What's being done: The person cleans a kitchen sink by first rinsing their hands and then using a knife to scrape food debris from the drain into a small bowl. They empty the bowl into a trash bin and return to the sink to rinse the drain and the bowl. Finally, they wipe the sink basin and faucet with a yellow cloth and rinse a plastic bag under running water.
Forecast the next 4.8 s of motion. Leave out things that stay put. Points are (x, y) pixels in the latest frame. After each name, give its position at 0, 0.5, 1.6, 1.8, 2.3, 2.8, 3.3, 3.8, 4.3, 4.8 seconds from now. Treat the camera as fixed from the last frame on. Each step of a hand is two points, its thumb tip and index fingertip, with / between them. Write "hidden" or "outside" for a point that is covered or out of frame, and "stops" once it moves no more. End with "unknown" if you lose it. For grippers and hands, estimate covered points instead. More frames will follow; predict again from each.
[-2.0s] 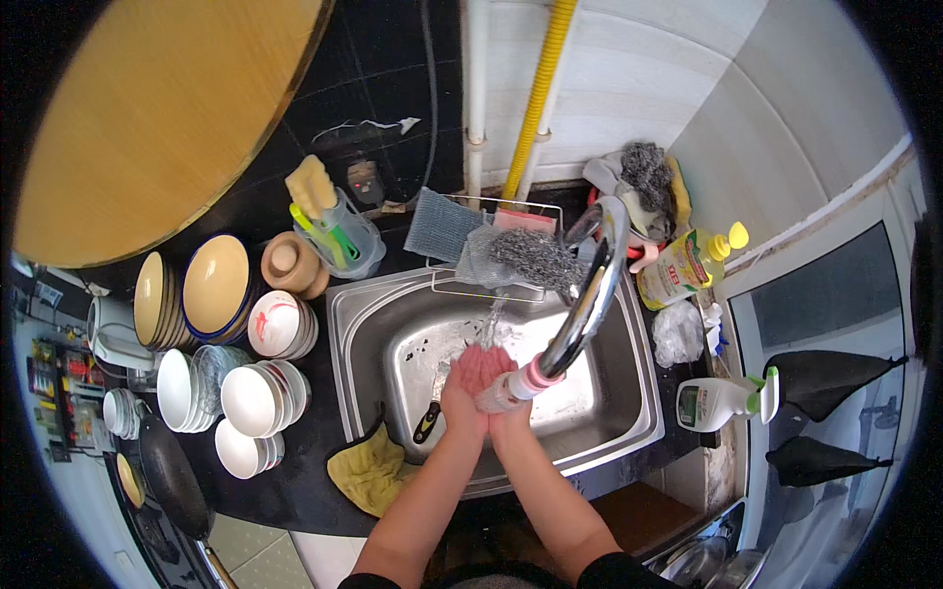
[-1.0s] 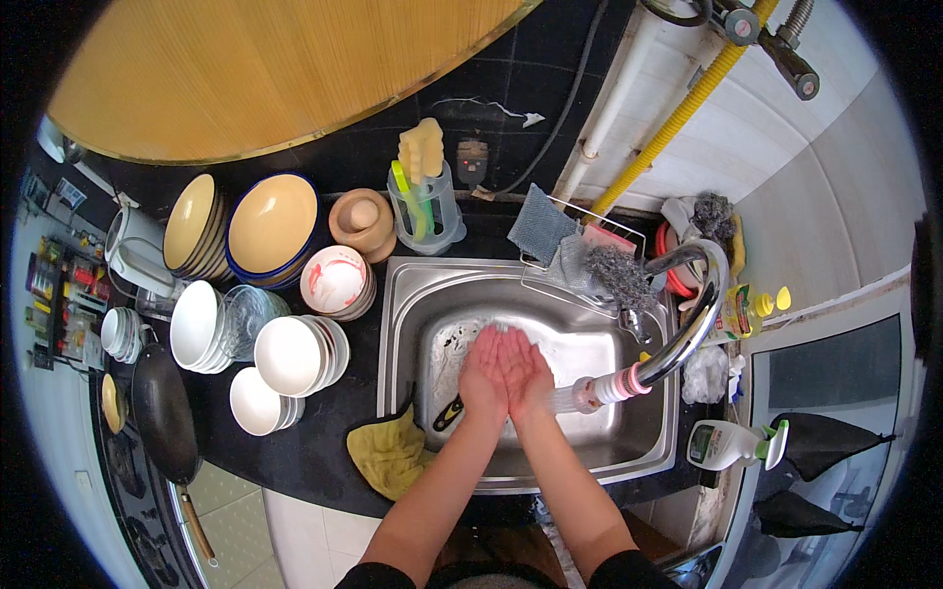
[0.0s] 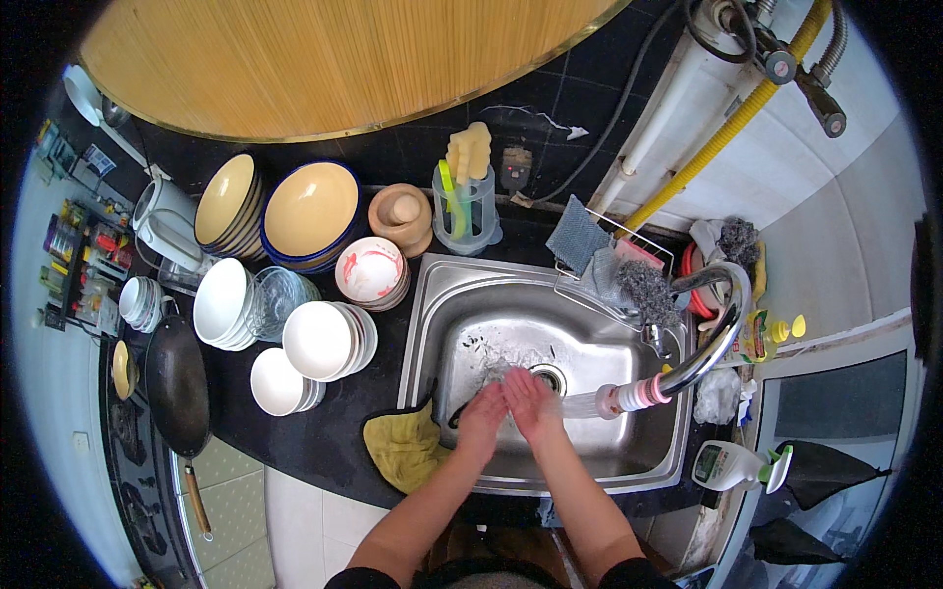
metal scraper with black and yellow handle: (458, 414) (458, 414) (486, 364) (513, 380) (506, 389) (548, 369) (542, 400) (549, 408) hidden hidden
left hand: (488, 393)/(496, 385) (488, 368)/(462, 344) (460, 421)/(458, 415) (460, 429)/(455, 425) (459, 435)/(454, 433) (504, 429)/(497, 427) (535, 411)/(541, 416) (535, 421)/(538, 427) (505, 422)/(506, 422) (499, 424)/(501, 424)
right hand: (532, 377)/(519, 369) (553, 402)/(543, 397) (496, 386)/(503, 380) (524, 402)/(530, 392) (515, 407)/(518, 395) (543, 402)/(547, 395) (629, 370)/(631, 365) (531, 440)/(535, 430) (632, 432)/(633, 430) (594, 414)/(596, 409)

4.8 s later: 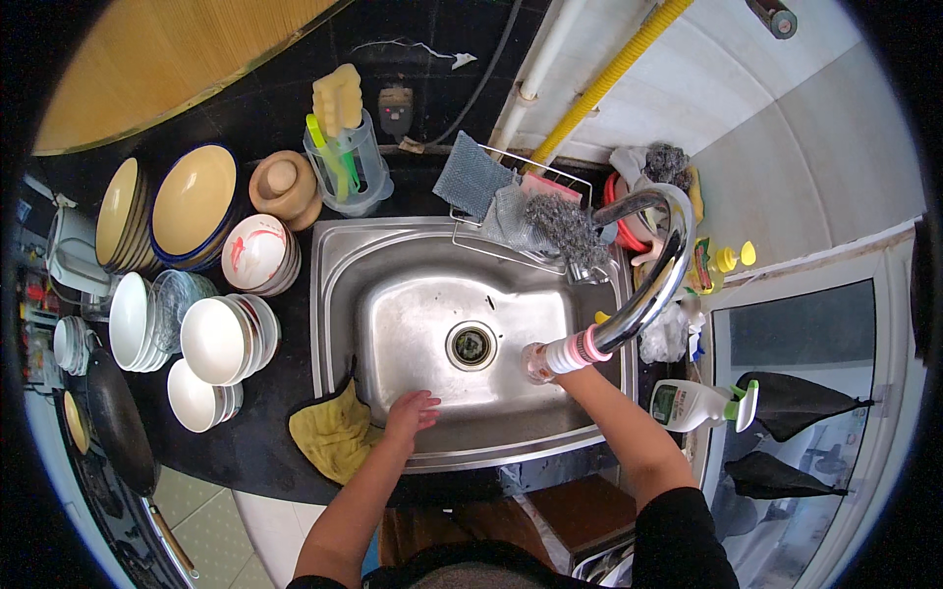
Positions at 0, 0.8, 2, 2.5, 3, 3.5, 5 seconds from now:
metal scraper with black and yellow handle: hidden (504, 334) (474, 373) (487, 369) (464, 370) (456, 325) (481, 386)
left hand: (428, 395)/(431, 393) (459, 388)/(453, 386) (363, 421)/(361, 409) stops
right hand: (529, 366)/(530, 360) (498, 356)/(502, 336) (481, 381)/(484, 371) (494, 378)/(495, 374) (473, 379)/(478, 371) (460, 347)/(467, 329) (488, 387)/(486, 384)

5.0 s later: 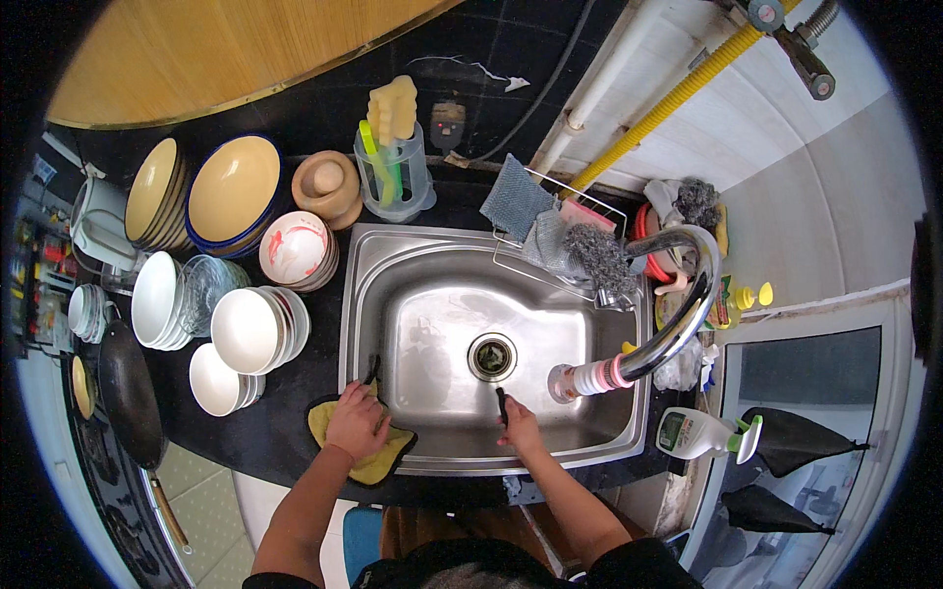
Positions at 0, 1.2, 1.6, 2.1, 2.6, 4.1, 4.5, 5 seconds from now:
metal scraper with black and yellow handle: (501, 398) (501, 355) (498, 351) (550, 343) stops
right hand: (508, 400)/(505, 396) (507, 377)/(511, 365) (509, 379)/(515, 361) (549, 361)/(556, 350) (491, 335)/(500, 337) (513, 377)/(516, 373) (500, 402)/(506, 397) (505, 373)/(498, 360)

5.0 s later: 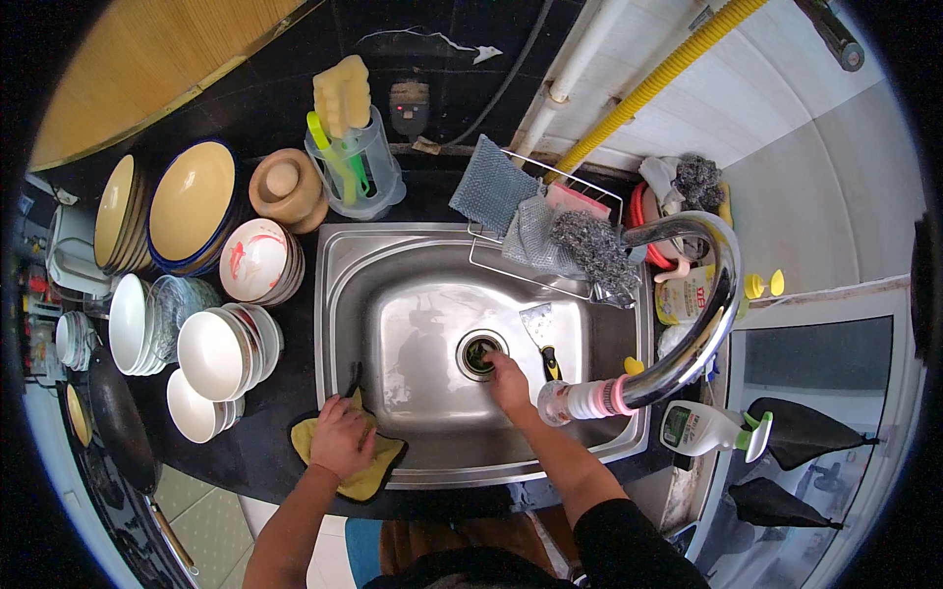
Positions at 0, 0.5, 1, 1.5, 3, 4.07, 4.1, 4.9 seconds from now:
metal scraper with black and yellow handle: (544, 340) (545, 344) (504, 340) stops
chrome gooseneck faucet with pink nozzle: (719, 309) (719, 309) (719, 309) (719, 309) (747, 331) (753, 327) stops
right hand: (498, 371)/(489, 358) (559, 390)/(560, 384) (571, 369)/(575, 353) (618, 307)/(628, 298) (633, 437)/(642, 398) (642, 428)/(656, 404) (642, 428)/(656, 405) (646, 420)/(661, 393)

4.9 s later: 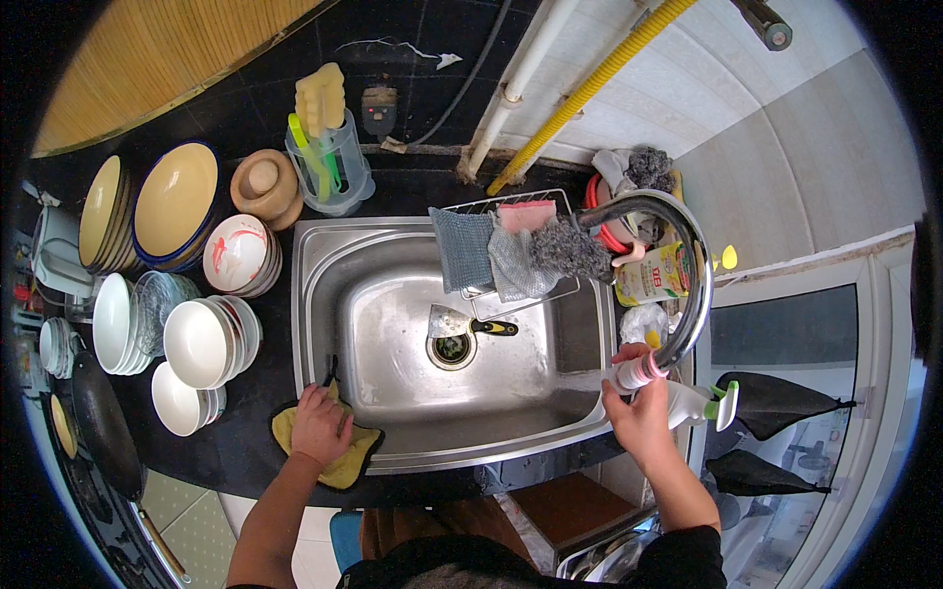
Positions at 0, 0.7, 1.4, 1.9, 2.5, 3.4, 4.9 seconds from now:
chrome gooseneck faucet with pink nozzle: (698, 283) (694, 282) (697, 277) (701, 281) (702, 283) (703, 285) (660, 289)
right hand: (609, 389)/(621, 362) (599, 377)/(617, 344) (605, 361)/(627, 332) (622, 381)/(635, 346) (628, 391)/(637, 357) (630, 402)/(636, 360) (557, 387)/(538, 372)

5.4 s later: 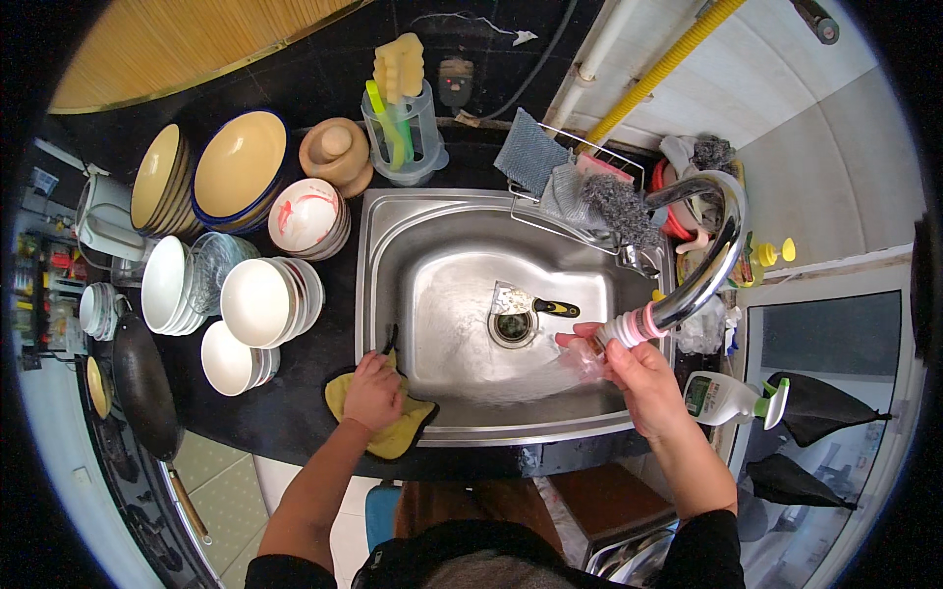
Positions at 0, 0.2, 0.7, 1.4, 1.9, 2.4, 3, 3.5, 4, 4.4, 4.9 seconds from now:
chrome gooseneck faucet with pink nozzle: (725, 250) (719, 246) (711, 244) (705, 238) (666, 205) (672, 216) (712, 249) (691, 257) (648, 252) (635, 246) (669, 241)
left hand: (397, 391)/(395, 385) (397, 391)/(396, 382) (396, 388)/(392, 382) (394, 389)/(390, 383) (392, 387)/(388, 381) (400, 389)/(394, 384) (402, 385)/(394, 364) (417, 385)/(411, 363) (592, 371)/(575, 321) (595, 363)/(577, 326) (617, 340)/(608, 323)
right hand: (615, 339)/(578, 331) (602, 328)/(568, 323) (583, 336)/(575, 312) (578, 326)/(581, 299) (529, 265)/(541, 244) (535, 282)/(547, 261) (600, 333)/(605, 310) (620, 352)/(627, 321) (643, 302)/(641, 300) (639, 271)/(639, 274) (653, 247)/(651, 284)

